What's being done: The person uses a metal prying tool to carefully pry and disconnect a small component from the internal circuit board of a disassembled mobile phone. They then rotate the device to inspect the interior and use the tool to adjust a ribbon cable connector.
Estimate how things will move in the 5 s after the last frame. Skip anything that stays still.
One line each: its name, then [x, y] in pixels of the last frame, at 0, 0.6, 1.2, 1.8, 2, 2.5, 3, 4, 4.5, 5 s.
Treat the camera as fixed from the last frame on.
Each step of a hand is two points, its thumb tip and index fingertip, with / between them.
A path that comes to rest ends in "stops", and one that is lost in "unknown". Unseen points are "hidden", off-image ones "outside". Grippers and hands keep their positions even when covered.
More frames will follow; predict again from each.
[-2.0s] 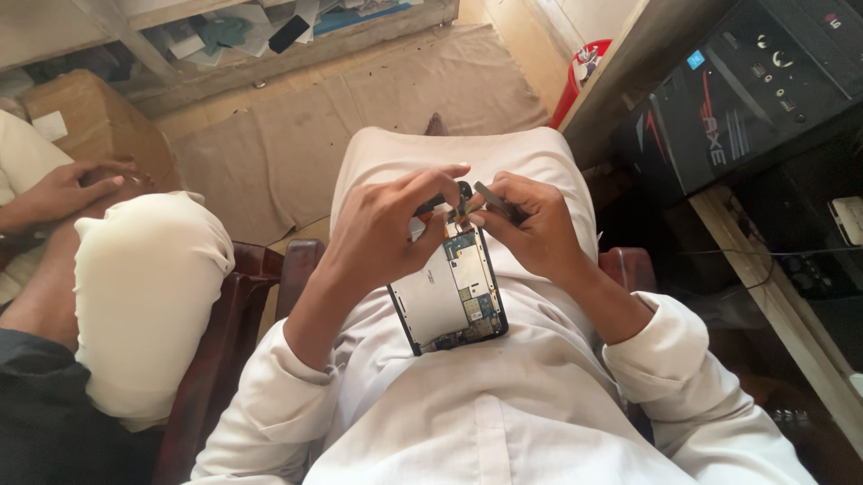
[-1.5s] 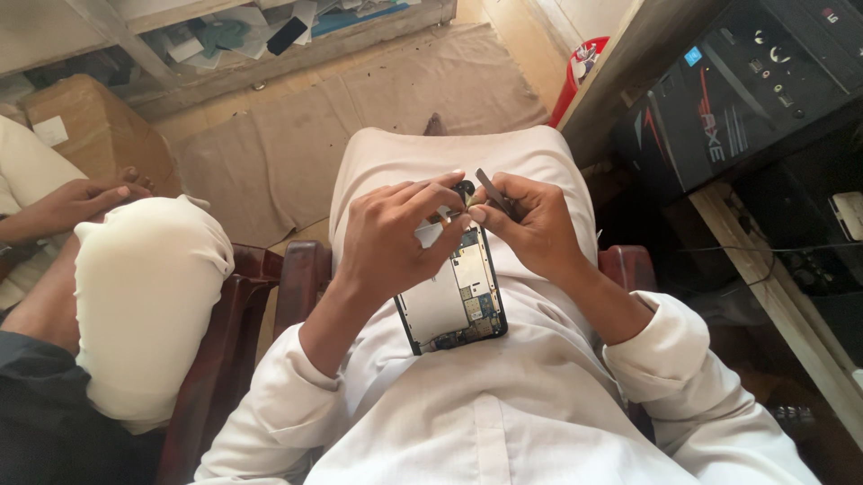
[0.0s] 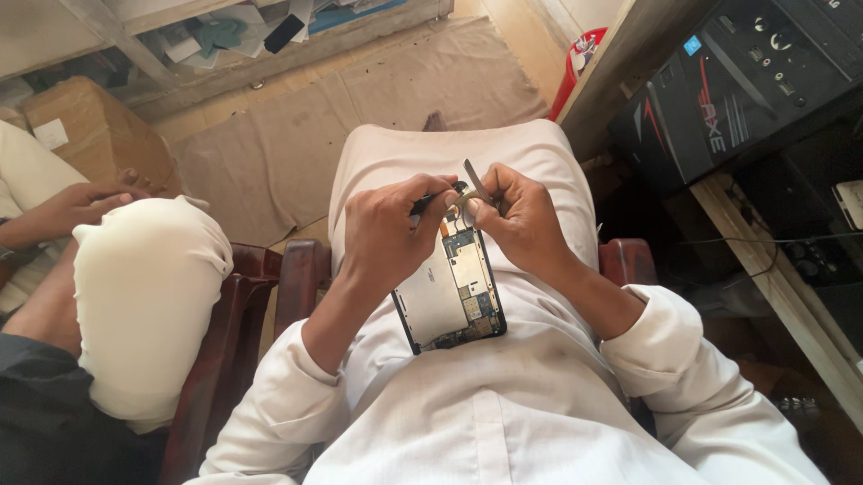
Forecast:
right hand: [469, 203]/[479, 206] [467, 201]/[479, 208] [466, 200]/[463, 202] [459, 206]/[465, 210] [459, 204]/[470, 212] [462, 206]/[475, 211] [465, 209]/[479, 215] [465, 199]/[459, 208] [461, 199]/[466, 209] [467, 201]/[474, 208]

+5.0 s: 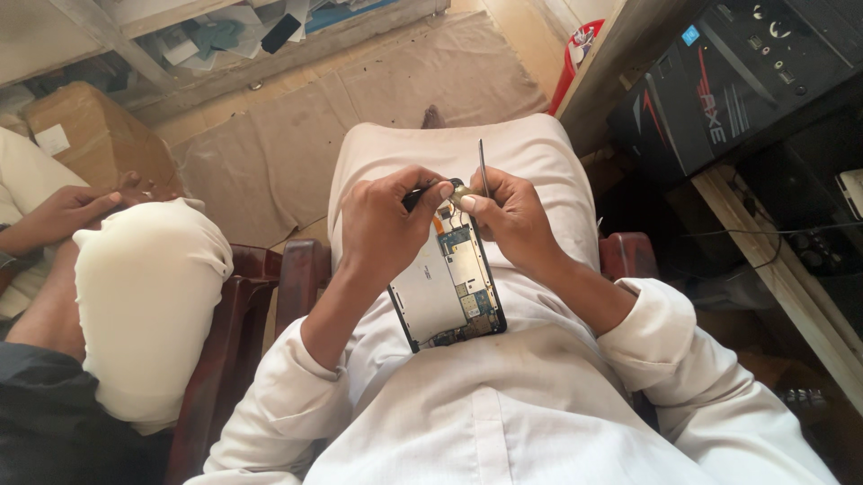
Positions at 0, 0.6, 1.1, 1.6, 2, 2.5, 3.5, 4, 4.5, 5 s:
opened tablet with exposed circuit board: [440, 269] [438, 269] [437, 268] [435, 265] [434, 266] [436, 267] [438, 268] [434, 261] [439, 258] [457, 250]
metal tweezers (prying tool): [485, 181] [487, 181] [490, 180] [526, 164] [553, 164] [549, 174] [509, 196] [487, 208] [473, 190] [500, 186]
small yellowish component: [460, 194] [461, 194] [469, 193] [495, 187] [518, 182] [531, 193] hidden hidden hidden hidden
left hand: [449, 185]/[440, 188] [448, 186]/[437, 189] [449, 185]/[438, 185] [453, 201]/[436, 195] [435, 178]/[432, 178] [425, 187]/[432, 162] [437, 195]/[437, 163] [421, 185]/[425, 175] [407, 178]/[403, 158] [443, 236]/[453, 232]
right hand: [465, 198]/[473, 205] [470, 198]/[474, 203] [479, 196]/[480, 194] [507, 182]/[496, 174] [523, 175]/[520, 179] [523, 182]/[530, 183] [492, 219]/[481, 222] [465, 221]/[457, 220] [460, 211]/[456, 215] [485, 203]/[478, 202]

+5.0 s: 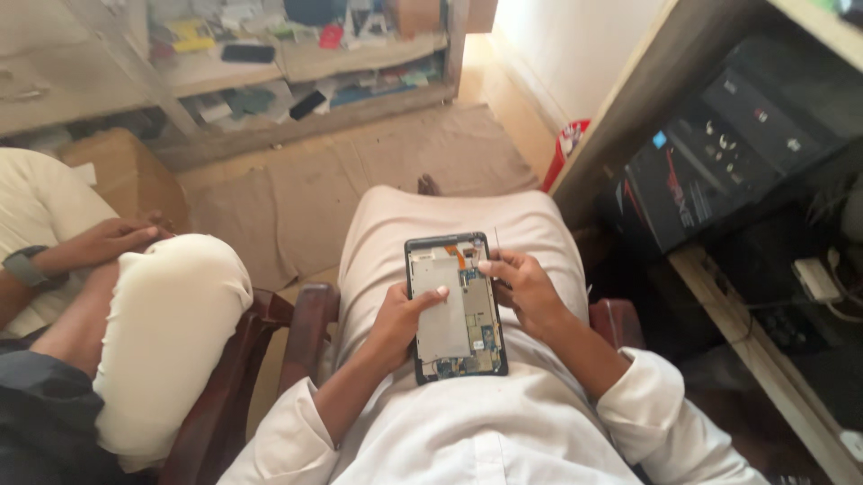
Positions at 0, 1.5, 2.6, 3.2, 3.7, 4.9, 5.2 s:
opened tablet with exposed circuit board: [454, 307] [466, 238] [398, 165] [431, 184] [420, 172] [436, 175] [434, 181]
metal tweezers (prying tool): [498, 251] [553, 228] [661, 243] [770, 205] hidden hidden [583, 213]
left hand: [443, 292]/[452, 290] [429, 302]/[460, 247] [346, 149]/[387, 125] [385, 171]/[423, 154] [372, 158]/[405, 138] [388, 159]/[418, 140] [386, 169]/[417, 147]
right hand: [483, 265]/[476, 264] [528, 237]/[534, 243] [693, 217]/[633, 214] outside/[726, 170] [545, 215]/[547, 230] [561, 201]/[570, 213] [542, 219]/[536, 233]

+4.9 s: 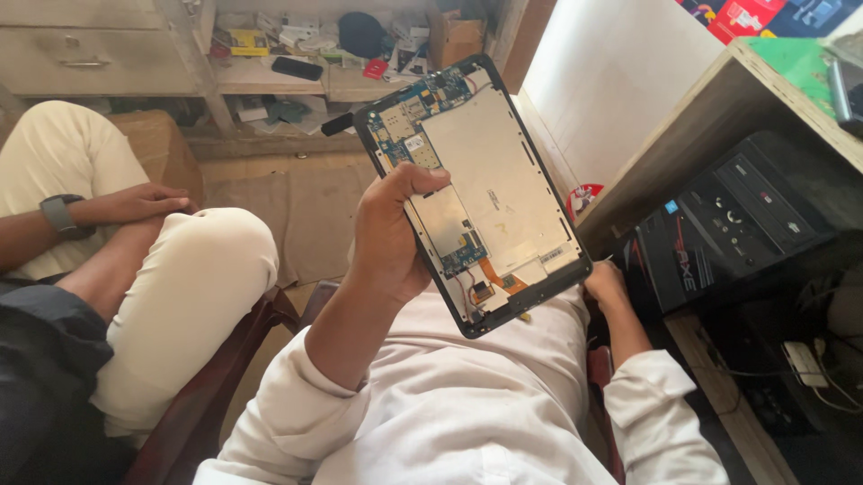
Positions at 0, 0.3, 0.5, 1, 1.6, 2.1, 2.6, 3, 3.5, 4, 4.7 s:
opened tablet with exposed circuit board: [472, 197] [469, 202] [465, 202] [472, 204] [474, 205] [474, 209] [474, 210] [476, 209] [475, 198] [489, 214] [495, 211]
metal tweezers (prying tool): hidden [587, 266] [587, 266] [587, 266] [588, 265] [595, 253] [605, 237] [757, 245] [642, 303] [617, 316] [586, 312]
left hand: [432, 174]/[461, 164] [430, 183]/[458, 170] [427, 180]/[457, 166] [431, 180]/[462, 165] [436, 182]/[462, 178] [433, 186]/[463, 178] [437, 181]/[462, 173] [440, 183]/[468, 171] [444, 179]/[463, 170] [462, 188]/[475, 165] [475, 194]/[480, 172]
right hand: [568, 252]/[574, 265] [547, 265]/[540, 278] [541, 254]/[538, 253] [542, 275]/[540, 281] [549, 266]/[543, 270] [571, 252]/[562, 258] [601, 213]/[576, 212] [751, 227]/[740, 201] [613, 322]/[600, 287] [560, 333]/[565, 292] [520, 316]/[535, 288]

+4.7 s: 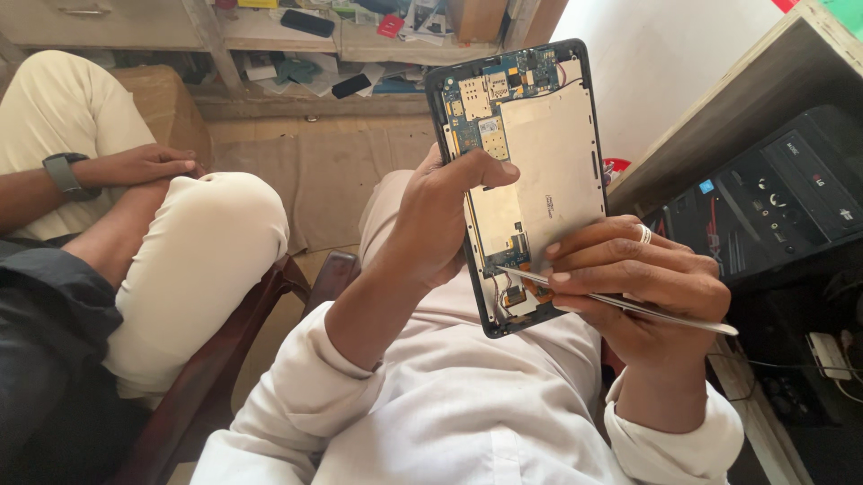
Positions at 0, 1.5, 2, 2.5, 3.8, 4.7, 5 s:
opened tablet with exposed circuit board: [519, 186] [511, 178] [507, 163] [492, 152] [496, 154] stops
metal tweezers (prying tool): [616, 300] hidden [666, 383] [558, 359] [542, 357] [538, 356] [544, 363]
left hand: [499, 166]/[505, 142] [485, 157]/[494, 134] [483, 147]/[491, 125] [472, 141]/[473, 121] [481, 153]/[479, 131] stops

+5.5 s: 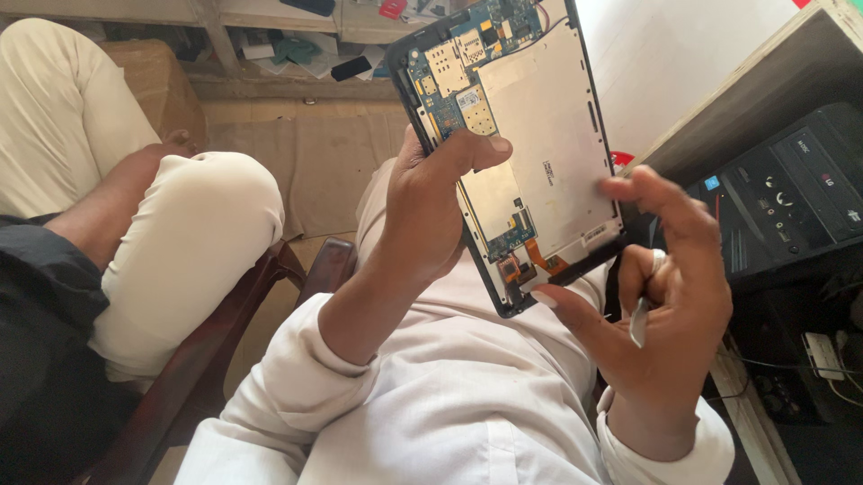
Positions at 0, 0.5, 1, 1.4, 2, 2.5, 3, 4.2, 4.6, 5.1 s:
opened tablet with exposed circuit board: [508, 151] [518, 156] [520, 158] [522, 152] [540, 181] [613, 130] [679, 116] [691, 119] [695, 118] [681, 120]
metal tweezers (prying tool): [641, 317] [630, 298] [615, 292] [606, 295] [635, 259] [704, 206] [742, 231] [620, 313] [615, 298] [607, 279]
left hand: [487, 143]/[490, 116] [498, 151]/[501, 120] [505, 154]/[507, 132] [509, 153]/[515, 144] [514, 155]/[523, 141] [543, 179]/[560, 104] [571, 200]/[577, 135] [570, 201]/[581, 153] stops
right hand: [537, 288]/[642, 178] [516, 283]/[634, 169] [510, 273]/[610, 179] [505, 272]/[603, 182] [585, 232]/[606, 171] [644, 172]/[642, 150] [689, 176]/[689, 154] [594, 221]/[603, 208] [585, 213]/[599, 194] [586, 204]/[597, 186]

